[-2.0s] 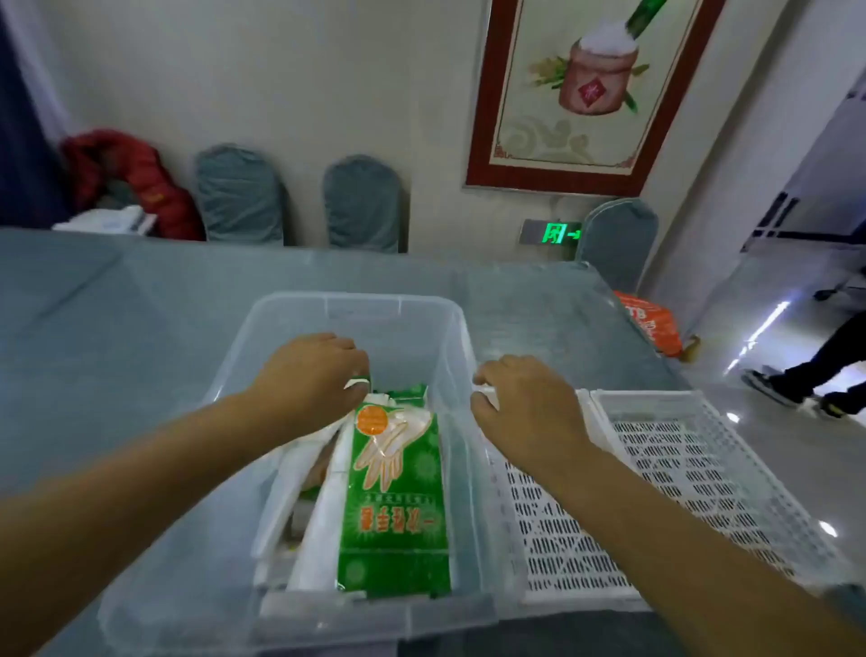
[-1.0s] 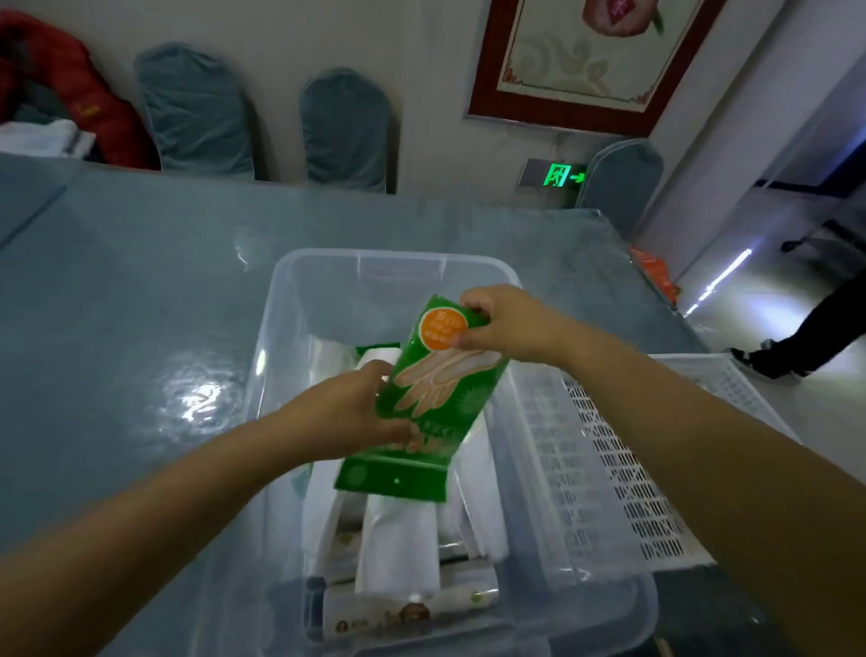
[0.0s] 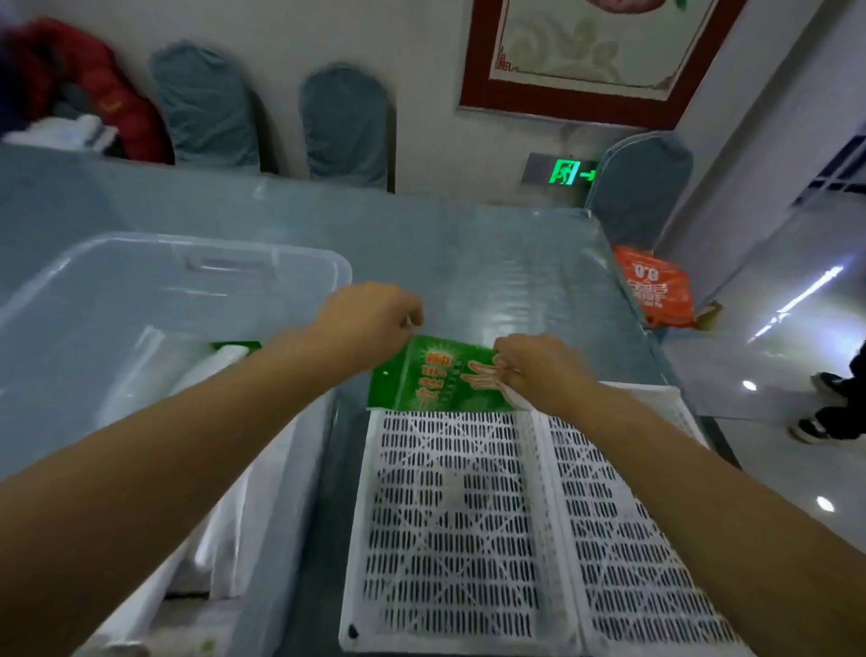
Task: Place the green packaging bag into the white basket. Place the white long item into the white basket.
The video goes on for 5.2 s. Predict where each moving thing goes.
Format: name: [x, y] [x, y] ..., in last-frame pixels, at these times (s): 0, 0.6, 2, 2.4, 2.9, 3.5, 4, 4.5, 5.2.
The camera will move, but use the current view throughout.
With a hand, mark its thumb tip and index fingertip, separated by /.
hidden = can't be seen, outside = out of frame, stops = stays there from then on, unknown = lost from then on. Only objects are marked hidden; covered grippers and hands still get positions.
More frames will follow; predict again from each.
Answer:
green disposable glove packet: [453, 378] [448, 404] stops
banded white bag bundle: [183, 400] [183, 400] [183, 400] [171, 438] [263, 366] [272, 337] [313, 293] [664, 405] [701, 519]
banded white bag bundle: [169, 555] [169, 555] [169, 555] [169, 555] [169, 555] [171, 485] [103, 280] [551, 369] [645, 511]
left hand: [411, 321]/[423, 318] [365, 306]/[370, 306] outside/[23, 370] outside/[18, 377] [63, 425]/[54, 428] [197, 476]/[165, 458] [159, 254]/[136, 241] [578, 362]/[561, 338] [668, 493]/[645, 476]
right hand: [498, 362]/[506, 363] [471, 378]/[470, 369] [124, 416]/[155, 411] [115, 420]/[153, 396] [216, 342]/[199, 321] [252, 328]/[217, 322] [301, 276]/[280, 245] [690, 394]/[693, 373] [733, 508]/[721, 483]

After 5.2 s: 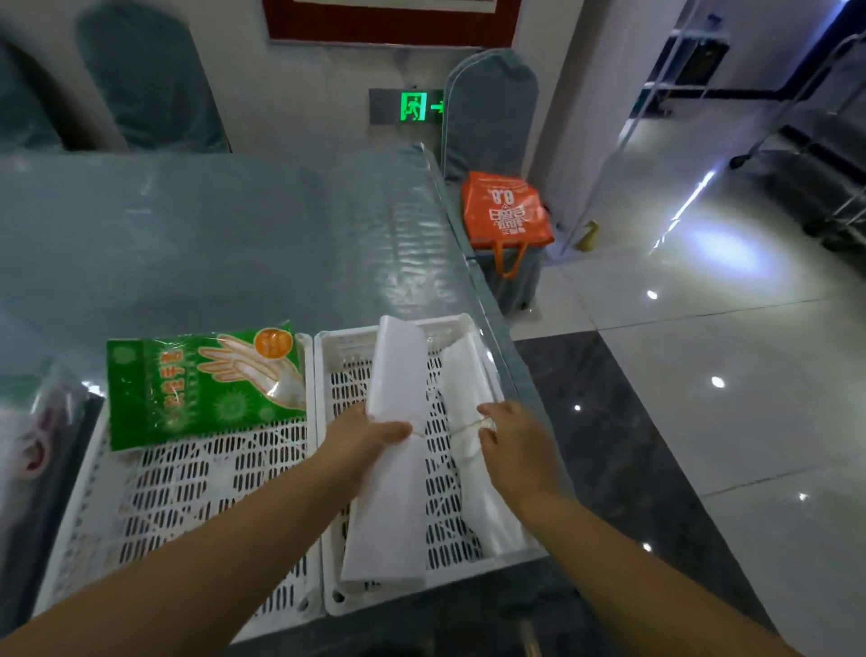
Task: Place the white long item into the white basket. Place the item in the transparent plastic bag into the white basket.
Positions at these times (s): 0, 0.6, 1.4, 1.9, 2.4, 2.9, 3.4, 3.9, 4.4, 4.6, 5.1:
banded white bag bundle: [474, 440] [478, 445] [501, 448] [481, 430] [490, 417] [486, 411] [486, 404] [476, 372] stops
banded white bag bundle: [392, 450] [434, 442] [463, 438] [441, 438] [459, 443] [457, 438] [455, 437] [397, 401] stops
left hand: [410, 427]/[396, 414] [456, 438]/[434, 422] [472, 457]/[461, 438] [448, 450]/[436, 436] [465, 458]/[439, 418] [467, 465]/[468, 417] [465, 505]/[456, 425] outside outside outside outside
right hand: [487, 424]/[481, 402] [500, 438]/[496, 420] [505, 443]/[500, 431] [481, 429]/[486, 407] [491, 439]/[489, 417] [490, 448]/[492, 436] [482, 435]/[476, 425] [142, 394]/[121, 392] outside outside outside

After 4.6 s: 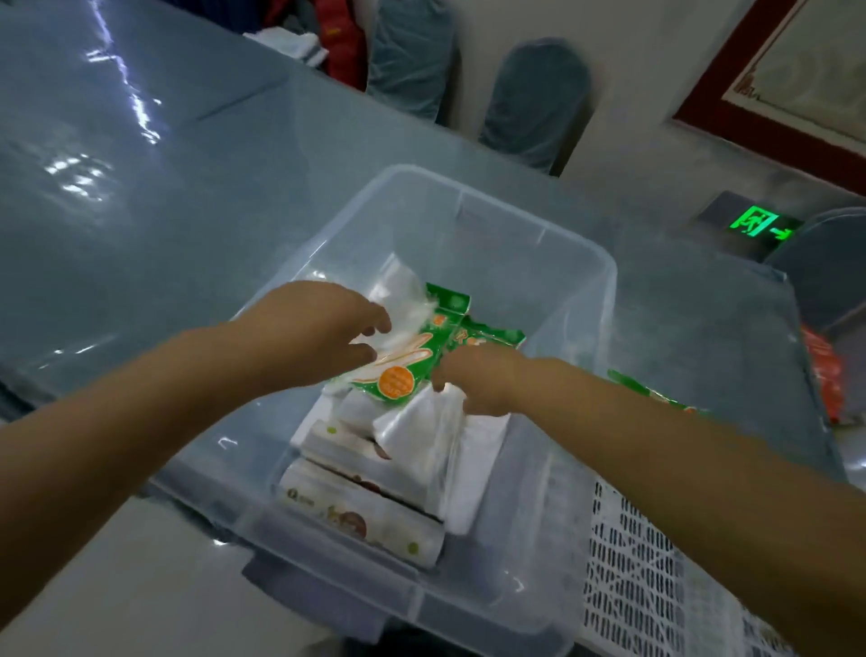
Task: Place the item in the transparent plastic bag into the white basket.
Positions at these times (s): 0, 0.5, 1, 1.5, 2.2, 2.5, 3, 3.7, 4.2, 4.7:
banded translucent bag bundle: [474, 461] [474, 461] [464, 409] [463, 409] [353, 185] [338, 198] [616, 258] outside [820, 644] [831, 652]
loose folded clear plastic bags: [422, 420] [434, 411] [531, 337] [559, 311] [436, 305] [428, 382] [433, 391] stops
left hand: [378, 343]/[395, 318] [386, 379]/[404, 355] [453, 399]/[437, 378] [471, 418]/[451, 369] [370, 211]/[349, 179] [360, 224]/[333, 184] [617, 266]/[607, 244] outside/[837, 573] outside/[781, 569] outside/[822, 610]
right hand: [466, 394]/[431, 380] [500, 384]/[490, 390] [638, 279]/[625, 294] [657, 307]/[646, 308] [496, 313]/[502, 313] [449, 400]/[466, 379] [626, 262]/[609, 270] outside [844, 642]/[845, 628] [854, 648]/[853, 643]

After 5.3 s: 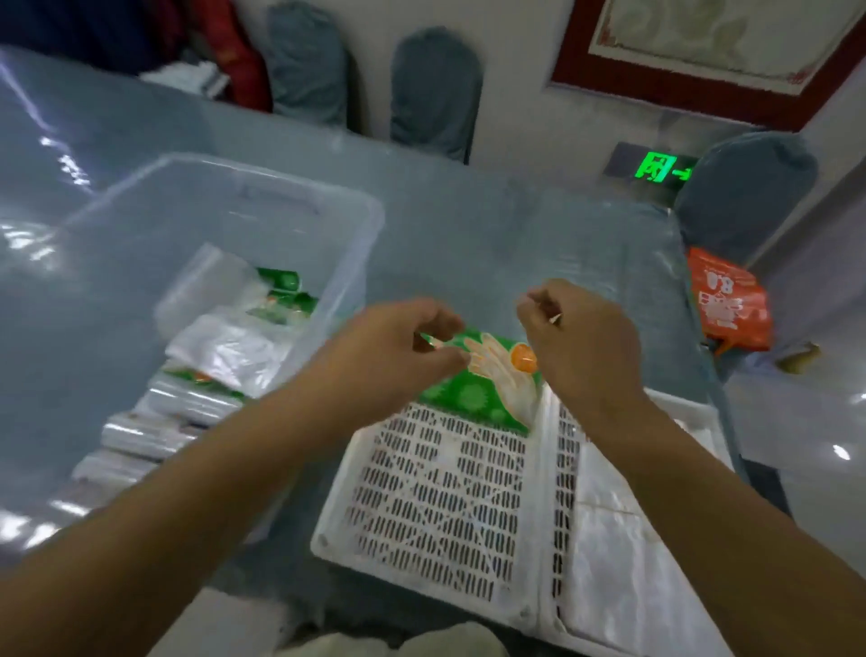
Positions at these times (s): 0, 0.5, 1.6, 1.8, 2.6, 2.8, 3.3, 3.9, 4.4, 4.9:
loose folded clear plastic bags: [233, 350] [233, 350] [222, 266] [254, 248] [544, 330] [578, 381] [621, 497] [586, 529] [592, 541] [578, 527]
left hand: [466, 354]/[467, 330] [76, 280]/[90, 265] [120, 256]/[112, 230] [184, 224]/[191, 211] [547, 304]/[546, 299] [592, 362]/[593, 355] [612, 441]/[600, 427] [551, 508]/[565, 474] [582, 575]/[576, 541] [563, 531]/[574, 497]
right hand: [525, 297]/[526, 310] [219, 295]/[235, 286] [157, 258]/[168, 243] [186, 234]/[199, 213] [650, 331]/[694, 308] [626, 393]/[646, 386] [636, 507]/[642, 501] [596, 528]/[607, 524] [615, 526]/[629, 519] [616, 512]/[620, 505]

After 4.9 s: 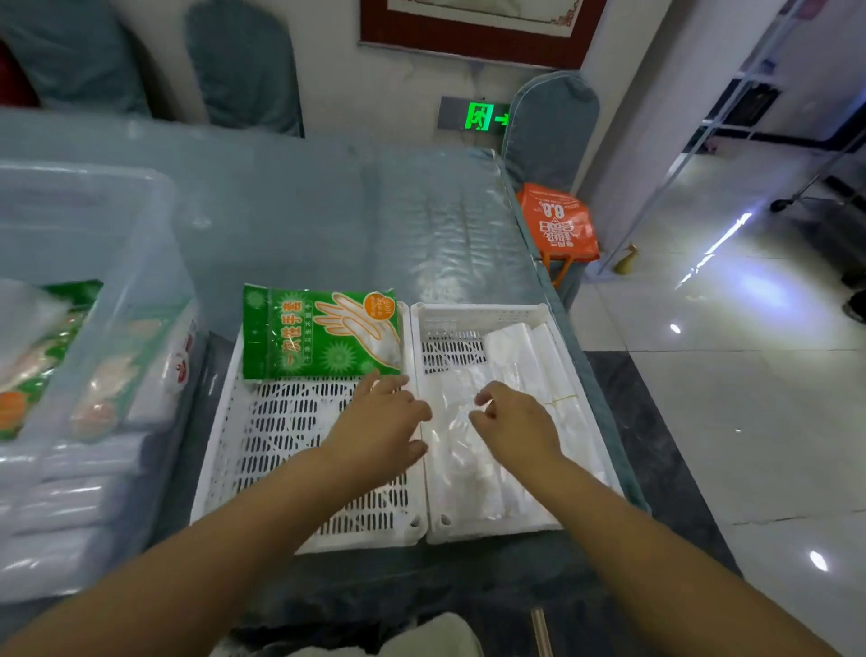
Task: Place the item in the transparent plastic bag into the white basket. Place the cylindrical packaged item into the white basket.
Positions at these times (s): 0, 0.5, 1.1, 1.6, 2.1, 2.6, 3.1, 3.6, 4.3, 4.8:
labelled plastic bag roll: [61, 501] [61, 501] [61, 501] [64, 496] [10, 353] [86, 194] [325, 495] [319, 512] stops
plain white plastic bag roll: [81, 456] [81, 456] [81, 456] [81, 456] [81, 456] [81, 456] [81, 456] [82, 465] [7, 289] [277, 322]
left hand: [427, 437]/[434, 406] outside outside outside outside outside outside/[48, 431] outside/[39, 422] outside [29, 307]/[28, 197]
right hand: [472, 407]/[476, 401] [51, 262]/[34, 265] outside outside outside outside [272, 521]/[279, 468] [276, 478]/[279, 468] [156, 243]/[147, 222] [229, 356]/[238, 291]

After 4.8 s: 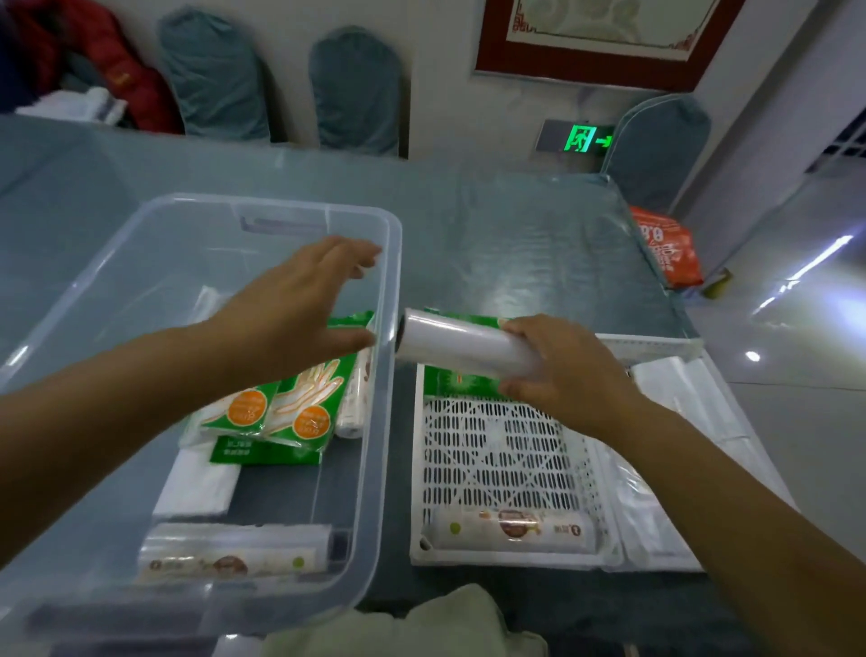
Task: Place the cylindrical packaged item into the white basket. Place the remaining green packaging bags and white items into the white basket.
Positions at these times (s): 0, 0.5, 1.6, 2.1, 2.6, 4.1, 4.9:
plain white plastic bag roll: [487, 351] [497, 481] [507, 490] [522, 485] [523, 436] [520, 458] hidden
labelled plastic bag roll: [235, 553] [236, 553] [548, 347] [523, 417] [540, 488] [525, 496] hidden
left hand: [375, 342]/[381, 252] [222, 562]/[249, 520] [538, 362]/[534, 325] [497, 435]/[507, 408] [521, 497]/[524, 459] [464, 363]/[488, 358] [144, 284]/[177, 279]
right hand: [497, 388]/[499, 330] [509, 500]/[496, 453] [562, 530]/[547, 495] [565, 531]/[555, 491] [581, 433]/[558, 417] [514, 399]/[499, 390] [260, 351]/[272, 354]

